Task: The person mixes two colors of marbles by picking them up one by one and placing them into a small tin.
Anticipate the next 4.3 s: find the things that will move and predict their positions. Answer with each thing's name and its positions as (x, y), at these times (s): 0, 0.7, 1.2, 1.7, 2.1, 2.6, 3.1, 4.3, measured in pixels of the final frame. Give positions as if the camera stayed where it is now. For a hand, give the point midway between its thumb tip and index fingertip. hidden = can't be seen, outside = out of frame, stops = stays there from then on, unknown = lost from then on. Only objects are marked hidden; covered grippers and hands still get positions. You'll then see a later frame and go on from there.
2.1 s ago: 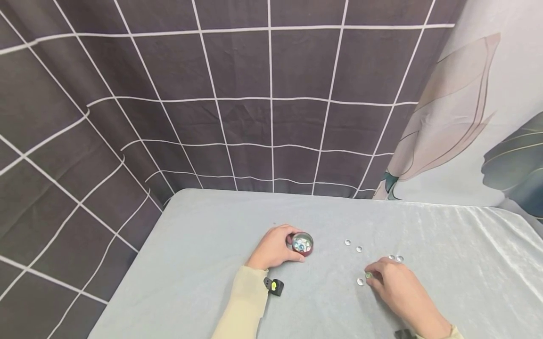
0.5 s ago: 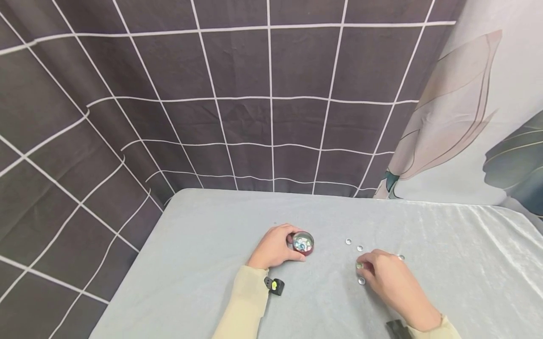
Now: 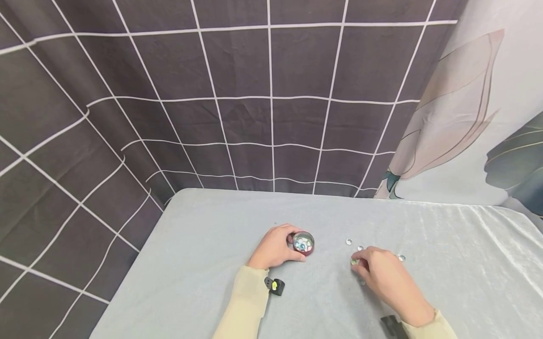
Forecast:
green glass marble: (354, 262) (344, 257) (337, 253) (331, 251) (324, 247) (315, 244) (310, 243) hidden
right hand: (358, 266) (348, 260) (342, 256) (335, 253) (328, 249) (318, 246) (314, 247) (321, 242)

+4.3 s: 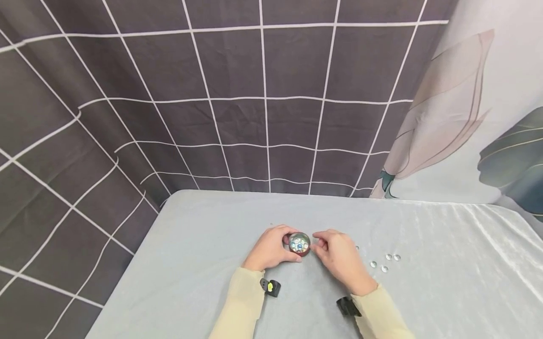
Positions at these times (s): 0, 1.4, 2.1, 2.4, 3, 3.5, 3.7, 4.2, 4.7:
right hand: (317, 243) (349, 240) stops

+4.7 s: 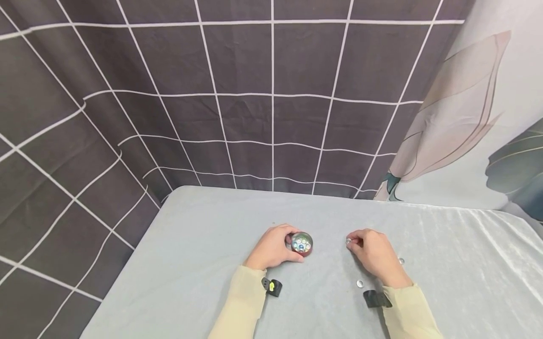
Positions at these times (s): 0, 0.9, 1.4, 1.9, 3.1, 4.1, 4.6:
clear glass marble: (349, 241) (345, 239) (341, 238) (336, 239) (324, 241) (314, 245) (310, 244)
right hand: (352, 243) (349, 240) (346, 239) (341, 239) (328, 242) (318, 245) (314, 245)

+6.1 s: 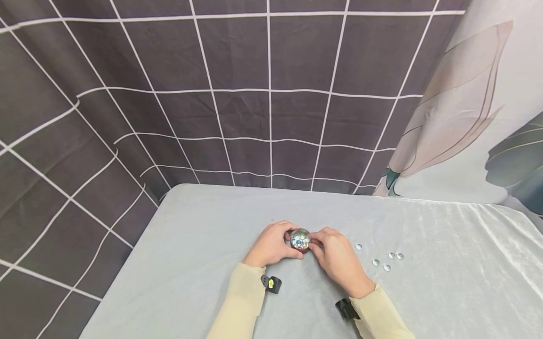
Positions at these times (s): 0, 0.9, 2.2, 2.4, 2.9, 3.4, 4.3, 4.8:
right hand: (313, 242) (319, 240) (330, 241) (335, 242) (344, 246) (354, 249) (360, 249) (363, 250)

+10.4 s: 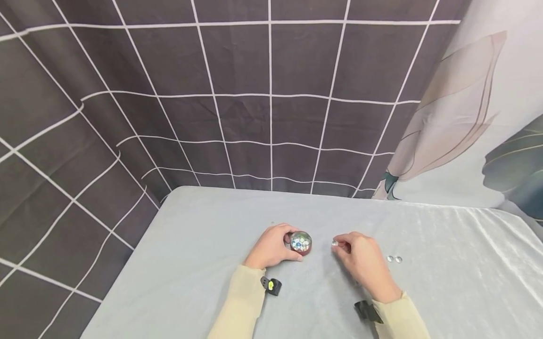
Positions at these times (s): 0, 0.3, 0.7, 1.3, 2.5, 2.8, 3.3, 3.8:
clear glass marble: (335, 244) (332, 245) (328, 243) (321, 243) (307, 242) stops
right hand: (339, 246) (336, 246) (331, 245) (323, 246) (308, 245) stops

